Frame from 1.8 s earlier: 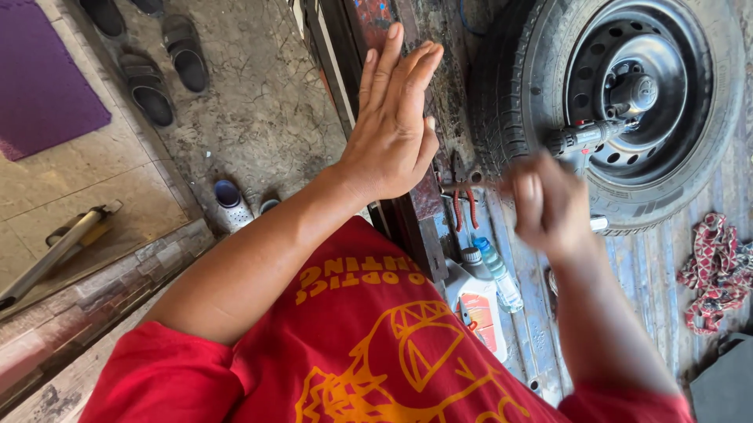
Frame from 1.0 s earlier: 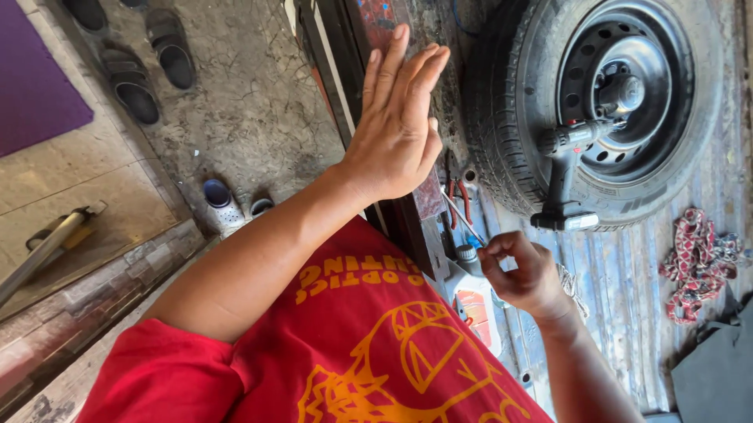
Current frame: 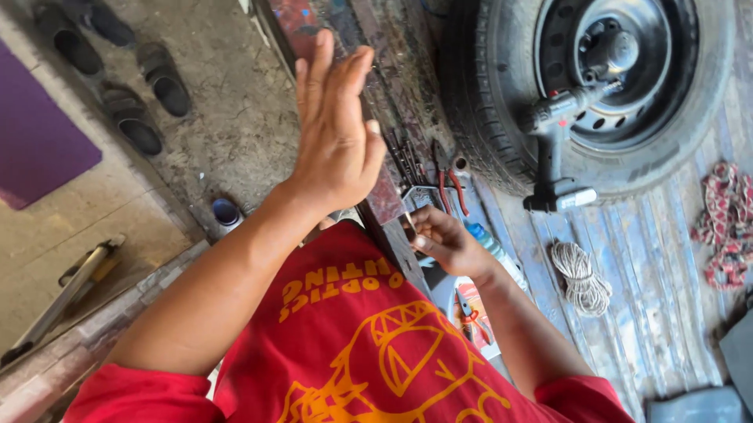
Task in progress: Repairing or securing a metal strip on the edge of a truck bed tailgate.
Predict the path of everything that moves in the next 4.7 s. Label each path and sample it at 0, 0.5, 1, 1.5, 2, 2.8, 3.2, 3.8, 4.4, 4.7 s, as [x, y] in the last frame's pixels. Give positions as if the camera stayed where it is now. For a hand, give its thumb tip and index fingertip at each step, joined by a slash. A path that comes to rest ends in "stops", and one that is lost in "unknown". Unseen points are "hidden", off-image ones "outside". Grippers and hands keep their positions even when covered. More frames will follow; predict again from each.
small silver combination wrench: [409, 220] [411, 204] [424, 205] [406, 158] [440, 217] [434, 218] [403, 163] [434, 189] [430, 212] [433, 212]
left hand: [367, 123]/[363, 54] [366, 123]/[361, 55] [365, 124]/[360, 55] [383, 118]/[351, 57] [381, 117]/[354, 54] [376, 119]/[359, 53] [380, 117]/[362, 50] [386, 122]/[374, 55] [386, 124]/[378, 58] [384, 129]/[374, 59]
right hand: [417, 237]/[410, 226] [412, 224]/[411, 223] [426, 230]/[428, 218] [384, 108]/[375, 79] [442, 257]/[452, 220] [446, 246]/[446, 212] [385, 102]/[384, 76] [460, 181]/[472, 158] [457, 220]/[444, 239] [461, 218]/[465, 247]

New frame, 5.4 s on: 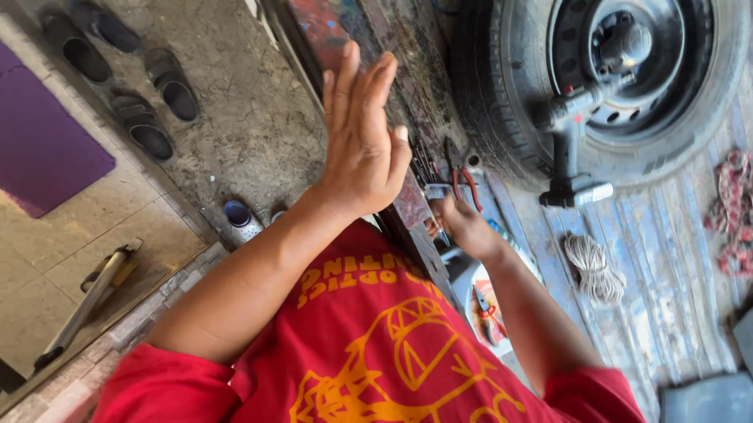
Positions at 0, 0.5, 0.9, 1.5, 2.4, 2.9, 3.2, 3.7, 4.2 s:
small silver combination wrench: [455, 191] [467, 181] [429, 136] [484, 168] stops
left hand: [399, 127]/[387, 64] [404, 124]/[394, 59] [348, 161]/[316, 108] [268, 192]/[242, 153] [318, 129]/[315, 88] [303, 140]/[321, 109] [293, 148]/[316, 119] [287, 139]/[311, 112] [284, 141]/[306, 115]
right hand: [435, 198]/[429, 218] [465, 210]/[455, 222] [426, 162]/[431, 161] [429, 95]/[423, 77] [537, 112]/[519, 110] [448, 271]/[477, 259] [419, 220]/[472, 244] [408, 218]/[463, 230] [421, 220]/[481, 247]

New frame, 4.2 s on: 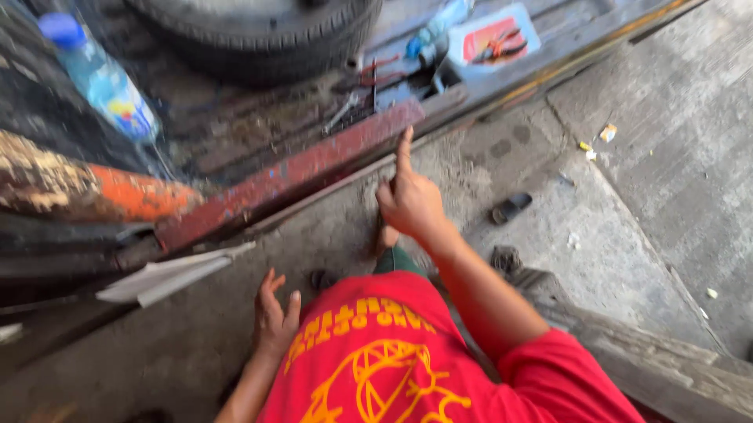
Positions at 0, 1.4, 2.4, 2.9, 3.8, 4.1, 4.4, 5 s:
small silver combination wrench: [341, 112] [341, 112] [341, 112] [323, 102] stops
left hand: [296, 294]/[273, 272] [306, 285]/[287, 263] [383, 177]/[362, 168] [376, 199]/[351, 192] [372, 208]/[339, 206] [376, 202]/[343, 198] [376, 201]/[342, 197] [378, 196]/[345, 190]
right hand: [383, 183]/[415, 129] [449, 208]/[421, 164] [347, 103]/[334, 102] [353, 101]/[339, 108] [350, 95]/[340, 110] [348, 96]/[337, 106] [355, 103]/[338, 107] [373, 115]/[370, 111]

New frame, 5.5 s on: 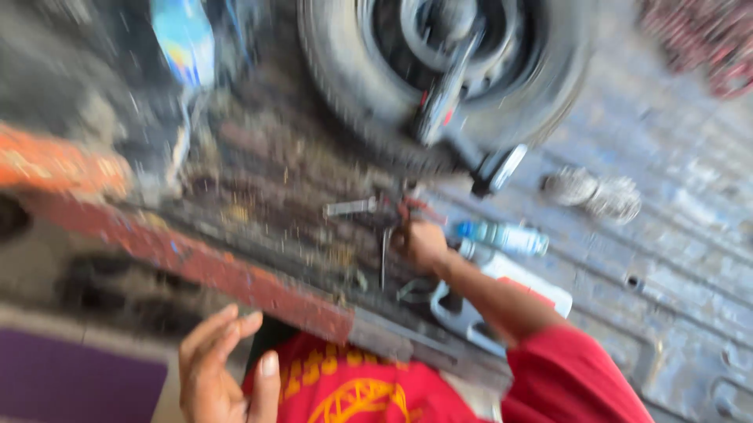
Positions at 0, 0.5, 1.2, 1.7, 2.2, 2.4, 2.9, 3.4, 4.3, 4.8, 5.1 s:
small dark screw: hidden hidden outside outside outside outside hidden hidden [446, 375] [448, 367] [451, 367]
left hand: [266, 349]/[232, 327] [217, 396]/[170, 364] outside outside outside outside outside/[484, 416] [473, 417]/[478, 397] outside/[373, 418] [299, 384]/[337, 366] [299, 379]/[337, 361]

